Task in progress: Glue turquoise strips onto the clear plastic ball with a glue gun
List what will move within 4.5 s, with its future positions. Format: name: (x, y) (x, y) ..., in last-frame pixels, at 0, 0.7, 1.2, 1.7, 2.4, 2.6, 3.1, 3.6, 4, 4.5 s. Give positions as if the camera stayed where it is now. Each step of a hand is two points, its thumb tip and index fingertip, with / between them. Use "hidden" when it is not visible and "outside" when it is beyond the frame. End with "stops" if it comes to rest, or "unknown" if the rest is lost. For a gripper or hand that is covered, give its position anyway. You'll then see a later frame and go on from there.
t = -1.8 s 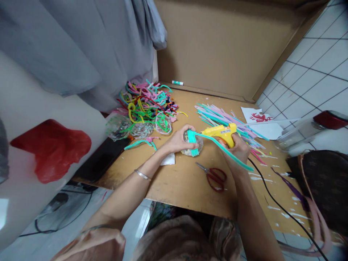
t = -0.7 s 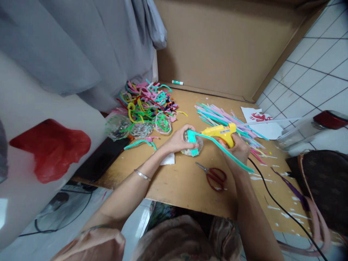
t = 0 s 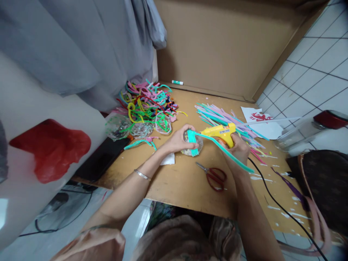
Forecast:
yellow glue gun: (223, 132) (223, 132) (222, 132) (222, 132) (223, 132) (223, 132) (224, 132) (226, 132) (221, 136) (217, 140)
right hand: (222, 139)/(226, 144) (222, 139)/(226, 144) (222, 139)/(226, 144) (221, 139)/(226, 144) (222, 139)/(226, 144) (222, 138)/(226, 144) (221, 139)/(226, 143) (226, 137)/(227, 144) (222, 142)/(222, 143) (218, 139)/(218, 135)

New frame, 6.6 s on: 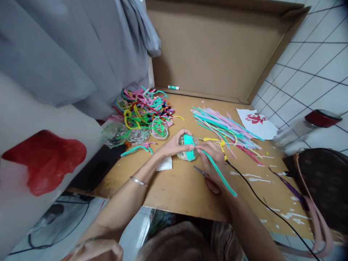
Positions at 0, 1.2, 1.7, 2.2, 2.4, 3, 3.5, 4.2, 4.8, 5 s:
long turquoise strip: (214, 166) (211, 171) (211, 173) (210, 174) (209, 174) (209, 176) (209, 177) (210, 178) (213, 171) (213, 171)
left hand: (193, 147)/(191, 137) (190, 140)/(191, 138) (192, 141)/(191, 138) (190, 139)/(191, 138) (190, 137)/(191, 138) (190, 136)/(191, 138) (189, 134)/(190, 138) (188, 139)/(189, 139) (187, 139)/(190, 138) (188, 141)/(191, 137)
right hand: (199, 150)/(195, 150) (197, 152)/(190, 150) stops

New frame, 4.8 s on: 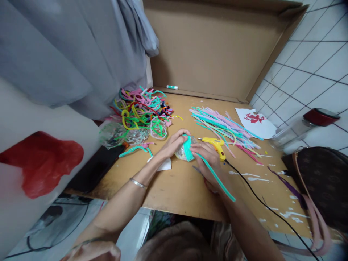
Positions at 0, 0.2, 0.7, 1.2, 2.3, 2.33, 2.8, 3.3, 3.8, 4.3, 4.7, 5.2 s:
long turquoise strip: (212, 171) (212, 171) (217, 168) (216, 168) (224, 161) (224, 161) (219, 165) (209, 148) (210, 143) (202, 147) (205, 157) (194, 150)
left hand: (186, 139)/(189, 138) (187, 141)/(190, 137) (191, 140)/(194, 138) (192, 141)/(196, 139) (194, 157)/(197, 138) (194, 158)/(197, 138) (194, 157)/(196, 139) (193, 155)/(193, 137) (194, 156)/(194, 139) (192, 155)/(193, 138) (192, 155)/(193, 138) (192, 152)/(190, 135)
right hand: (194, 153)/(189, 152) (195, 152)/(189, 152) (197, 150)/(191, 150) (198, 149)/(192, 148) (198, 147)/(195, 147) (198, 147)/(195, 147) (196, 147)/(195, 145) (197, 145)/(195, 140) (196, 141)/(192, 142) (195, 139)/(191, 141) (195, 140)/(190, 140) (214, 142)/(221, 144)

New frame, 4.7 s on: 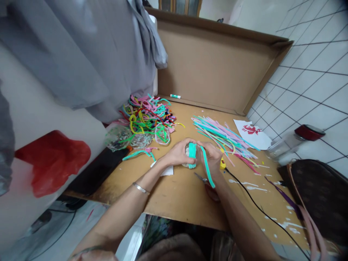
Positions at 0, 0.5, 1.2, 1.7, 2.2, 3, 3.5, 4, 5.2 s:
yellow glue gun: (222, 157) (215, 150) (223, 145) (218, 145) stops
long turquoise strip: (207, 164) (196, 157) (196, 152) (186, 158) (186, 159) (182, 158) (182, 159) stops
left hand: (195, 161)/(196, 145) (194, 158)/(192, 142) (192, 157)/(192, 142) (192, 157)/(191, 142) (193, 158)/(192, 143) (189, 150)/(192, 143) stops
right hand: (198, 147)/(194, 147) (215, 150)/(221, 153) (220, 151)/(228, 148) (215, 150)/(220, 150) (214, 151)/(219, 148) stops

